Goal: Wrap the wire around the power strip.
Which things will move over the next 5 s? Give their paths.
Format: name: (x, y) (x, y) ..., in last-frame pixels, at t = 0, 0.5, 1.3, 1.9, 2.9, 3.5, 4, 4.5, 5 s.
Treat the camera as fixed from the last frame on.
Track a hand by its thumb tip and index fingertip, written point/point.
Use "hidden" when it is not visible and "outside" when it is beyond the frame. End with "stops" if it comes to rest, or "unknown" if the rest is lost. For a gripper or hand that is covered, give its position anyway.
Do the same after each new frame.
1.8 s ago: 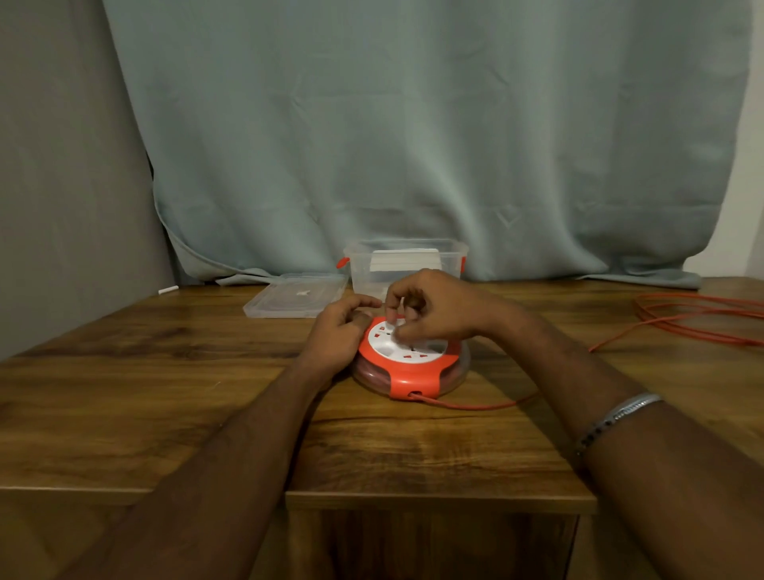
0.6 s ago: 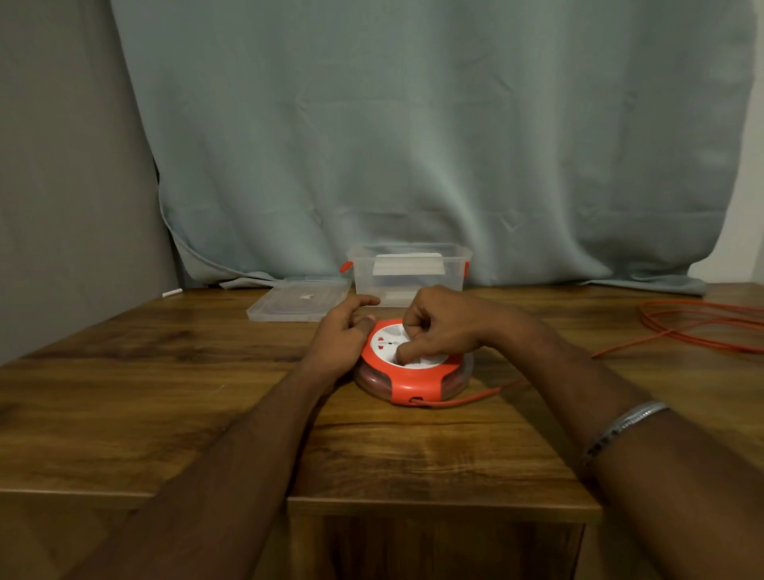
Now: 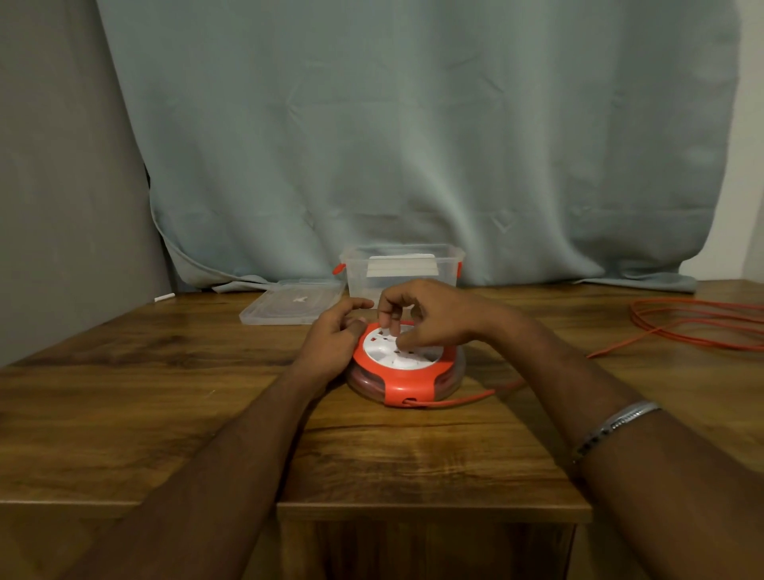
right hand: (400, 343)/(386, 330) (420, 359)/(403, 322) (401, 343)/(393, 335) (424, 356)/(405, 319) (435, 349)/(395, 329) (426, 359)/(408, 310) (387, 353)/(426, 343) (439, 349)/(400, 327) (420, 359)/(407, 326)

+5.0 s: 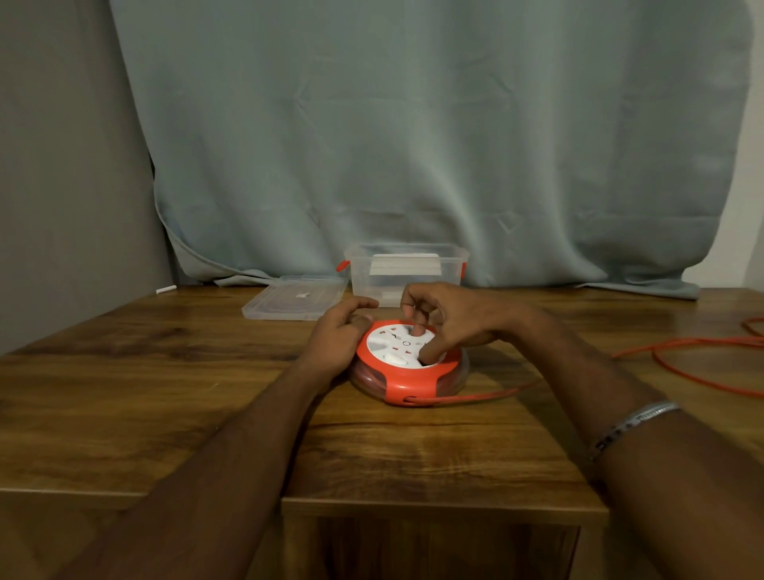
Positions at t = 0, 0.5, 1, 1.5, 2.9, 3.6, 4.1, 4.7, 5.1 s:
right hand: (422, 359)/(410, 325) (390, 352)/(428, 352) (439, 348)/(412, 328) (430, 356)/(422, 316) (423, 362)/(405, 307) (411, 343)/(404, 317) (439, 351)/(389, 294) (408, 362)/(416, 343) (399, 349)/(417, 344)

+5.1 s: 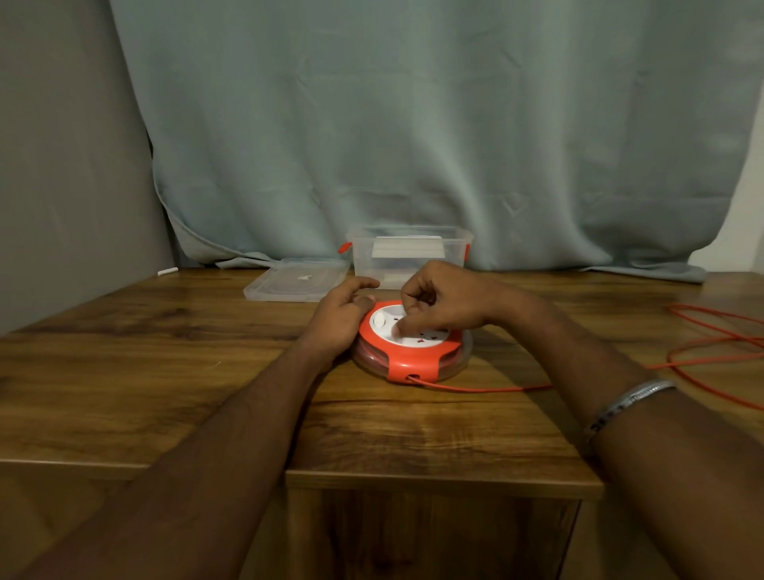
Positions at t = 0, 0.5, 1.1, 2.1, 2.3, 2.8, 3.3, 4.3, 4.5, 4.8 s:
left hand: (368, 297)/(380, 285) (373, 293)/(388, 281) (368, 299)/(383, 283) (371, 296)/(380, 283) (372, 296)/(385, 290) (368, 298)/(386, 297) stops
right hand: (402, 328)/(420, 324) (448, 331)/(417, 311) (414, 343)/(426, 316) (453, 332)/(401, 312) (446, 334)/(393, 274) (414, 341)/(402, 311) (394, 333)/(429, 331) (431, 340)/(424, 299) (417, 342)/(434, 314) (395, 337)/(437, 333)

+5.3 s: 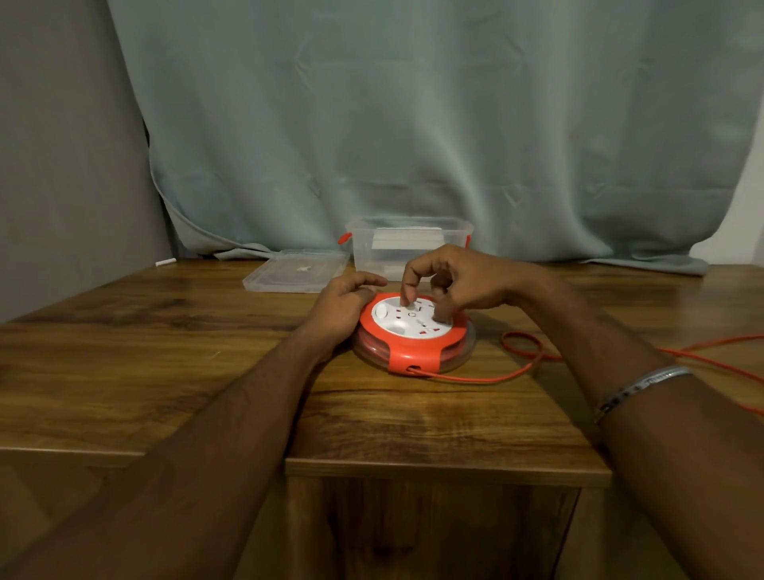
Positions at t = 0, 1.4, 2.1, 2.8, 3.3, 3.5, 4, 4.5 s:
right hand: (446, 320)/(417, 309) (397, 325)/(433, 318) (445, 322)/(402, 290) (412, 334)/(417, 308) (401, 329)/(425, 315) (388, 325)/(428, 321) (447, 321)/(394, 284) (436, 328)/(393, 255)

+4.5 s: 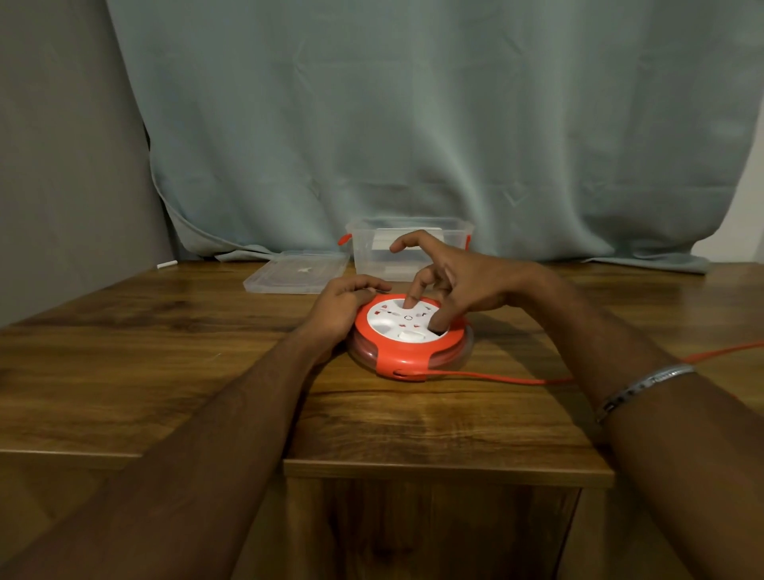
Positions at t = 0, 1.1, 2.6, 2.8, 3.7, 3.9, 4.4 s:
right hand: (436, 329)/(392, 255) (434, 317)/(406, 300) (397, 331)/(433, 317) (425, 320)/(435, 302) (434, 335)/(387, 266) (424, 338)/(393, 284) (391, 329)/(437, 322)

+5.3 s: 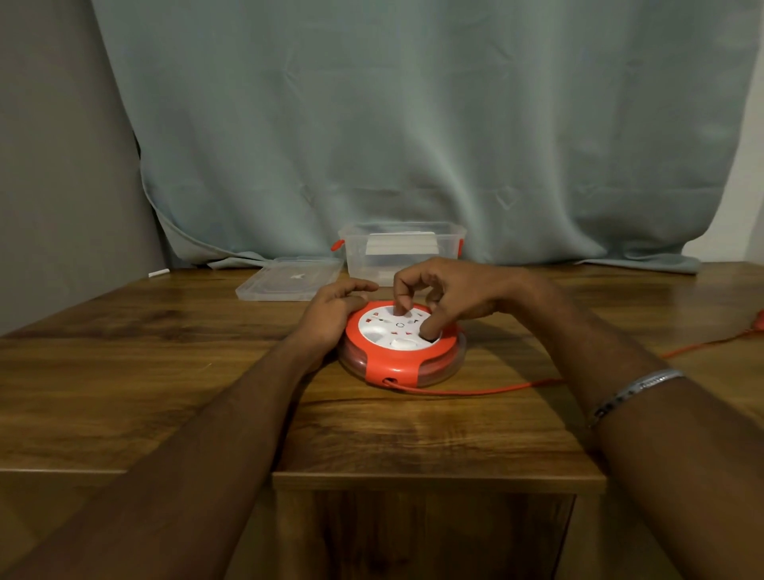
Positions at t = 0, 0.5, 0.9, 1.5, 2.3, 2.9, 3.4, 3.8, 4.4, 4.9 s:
right hand: (430, 332)/(417, 315) (391, 337)/(436, 323) (377, 313)/(410, 315) (435, 333)/(398, 291) (384, 334)/(419, 328) (440, 325)/(388, 290) (426, 337)/(393, 277) (402, 341)/(413, 309) (396, 331)/(409, 312) (431, 337)/(405, 292)

